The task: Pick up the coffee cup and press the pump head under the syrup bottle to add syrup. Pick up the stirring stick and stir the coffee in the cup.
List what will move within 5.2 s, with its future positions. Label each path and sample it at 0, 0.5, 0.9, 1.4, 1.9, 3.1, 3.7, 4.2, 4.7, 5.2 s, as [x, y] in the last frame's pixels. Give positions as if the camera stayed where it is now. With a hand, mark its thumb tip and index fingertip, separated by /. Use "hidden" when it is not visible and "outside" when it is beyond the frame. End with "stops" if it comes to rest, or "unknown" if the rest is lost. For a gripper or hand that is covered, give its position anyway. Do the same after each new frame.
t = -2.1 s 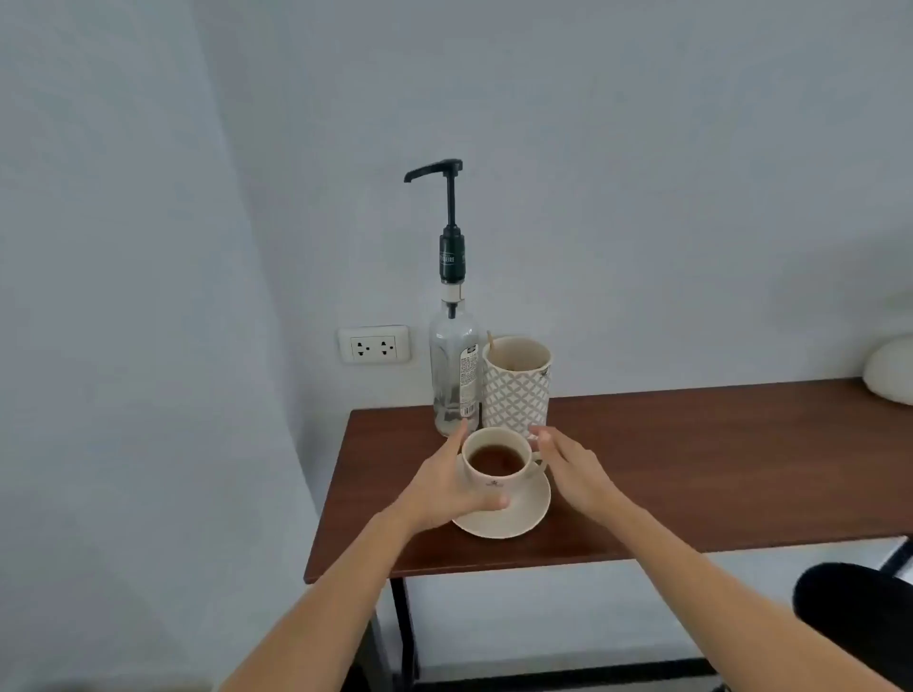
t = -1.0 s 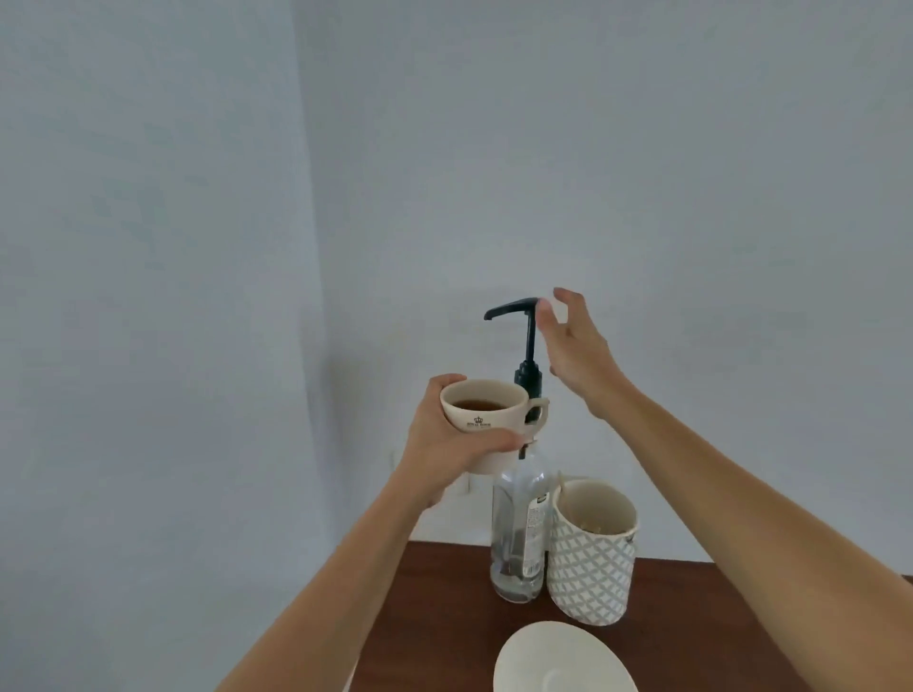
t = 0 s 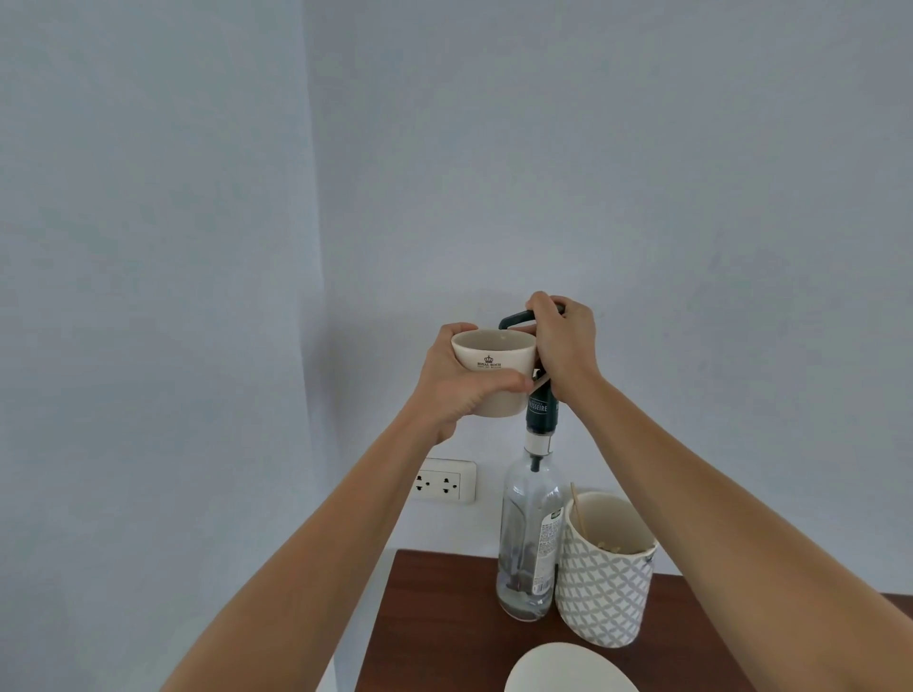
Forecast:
cream coffee cup: [494, 370] [495, 372] [497, 364] [497, 368] [496, 371] [513, 406] [570, 617] outside stops
left hand: [533, 386]/[488, 333] [531, 389]/[489, 337] [535, 378]/[492, 327] [534, 383]/[491, 330] [531, 387]/[490, 334] [554, 436]/[504, 366] [594, 678]/[554, 568] outside/[586, 641] outside/[566, 631] outside/[573, 635]
right hand: [532, 308]/[532, 325] [535, 317]/[541, 335] [534, 298]/[539, 320] [535, 304]/[543, 326] [536, 311]/[550, 332] [588, 364]/[562, 381] [620, 563]/[583, 560] [635, 646]/[604, 644] [631, 579]/[646, 548] [660, 472]/[664, 494]

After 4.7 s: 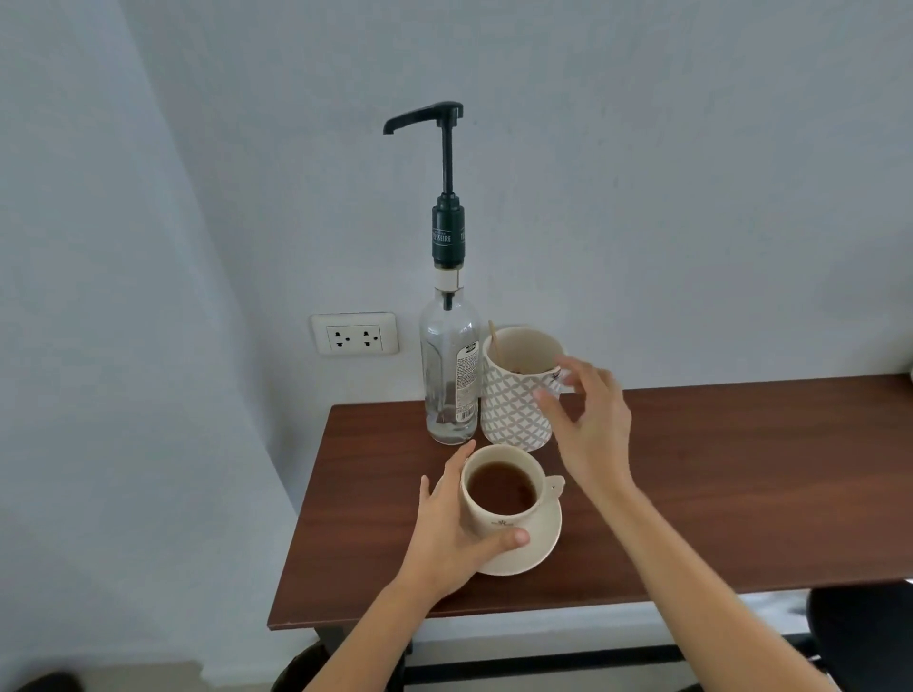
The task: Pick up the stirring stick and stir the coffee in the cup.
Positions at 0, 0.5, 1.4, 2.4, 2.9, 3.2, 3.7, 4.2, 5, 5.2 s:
wooden stirring stick: hidden [546, 338] [520, 443] [519, 463] [512, 458] [509, 443] [519, 448] [505, 453] [567, 463] [575, 462]
right hand: [536, 391]/[552, 364] [563, 290]/[566, 311] [524, 399]/[528, 425] [524, 387]/[531, 426] [522, 385]/[528, 422] [519, 386]/[528, 421] [521, 384]/[533, 422] [515, 385]/[523, 424] [615, 389]/[598, 426] [631, 395]/[610, 426]

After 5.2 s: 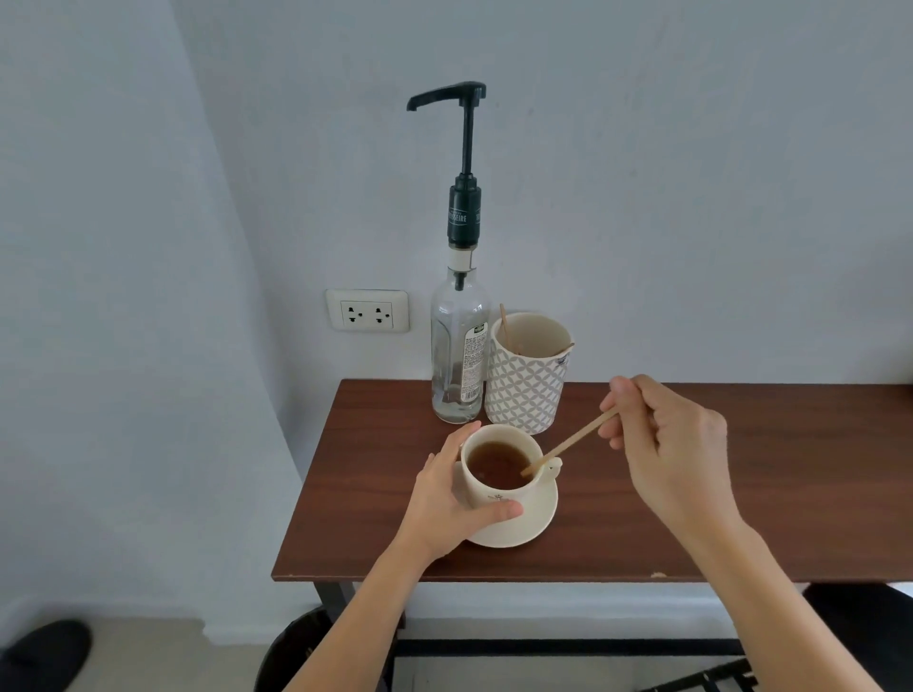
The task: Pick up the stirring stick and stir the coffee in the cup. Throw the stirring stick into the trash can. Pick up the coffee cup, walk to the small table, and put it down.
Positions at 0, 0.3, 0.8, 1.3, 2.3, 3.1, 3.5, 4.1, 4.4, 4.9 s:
cream coffee cup: [502, 468] [500, 467] hidden hidden [496, 465] [496, 465] [498, 473] [508, 519] [527, 552] outside
cream saucer: [506, 505] [506, 505] [506, 505] [506, 505] [506, 505] [506, 505] [496, 507] [505, 552] [519, 580] [430, 690]
wooden stirring stick: [573, 439] [594, 418] [357, 414] hidden hidden hidden hidden hidden hidden hidden
left hand: [528, 503]/[491, 422] [528, 506]/[489, 419] [196, 419]/[175, 395] [160, 423]/[129, 394] [351, 428]/[346, 389] [461, 444]/[445, 427] [450, 494]/[452, 451] [450, 537]/[458, 483] [473, 578]/[456, 509] outside
right hand: [632, 377]/[610, 408] [677, 365]/[635, 400] [440, 383]/[402, 404] [233, 517]/[229, 541] [520, 433]/[512, 426] [558, 450]/[529, 457] [534, 510]/[545, 502] [533, 580]/[559, 534] [564, 613]/[575, 556] outside/[482, 644]

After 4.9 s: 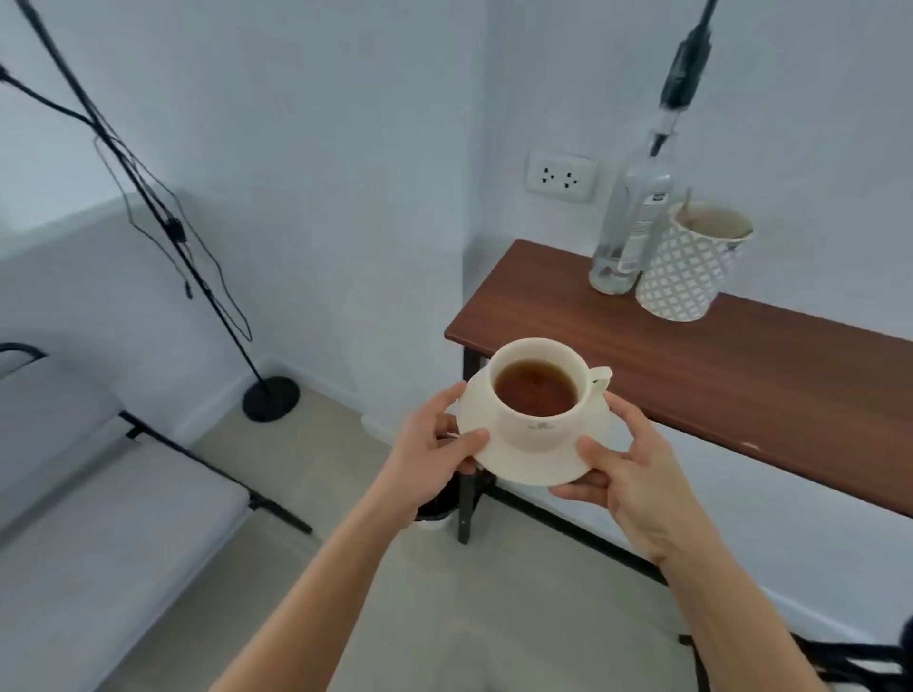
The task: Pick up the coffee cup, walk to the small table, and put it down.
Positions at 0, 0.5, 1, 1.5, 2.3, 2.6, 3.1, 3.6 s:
cream coffee cup: [538, 391] [15, 605] outside outside outside outside outside outside
cream saucer: [534, 424] [101, 598] outside outside outside outside outside outside
left hand: [483, 433]/[472, 384] outside outside outside outside outside outside outside
right hand: [577, 444]/[584, 395] [122, 640]/[156, 541] outside outside outside outside outside outside

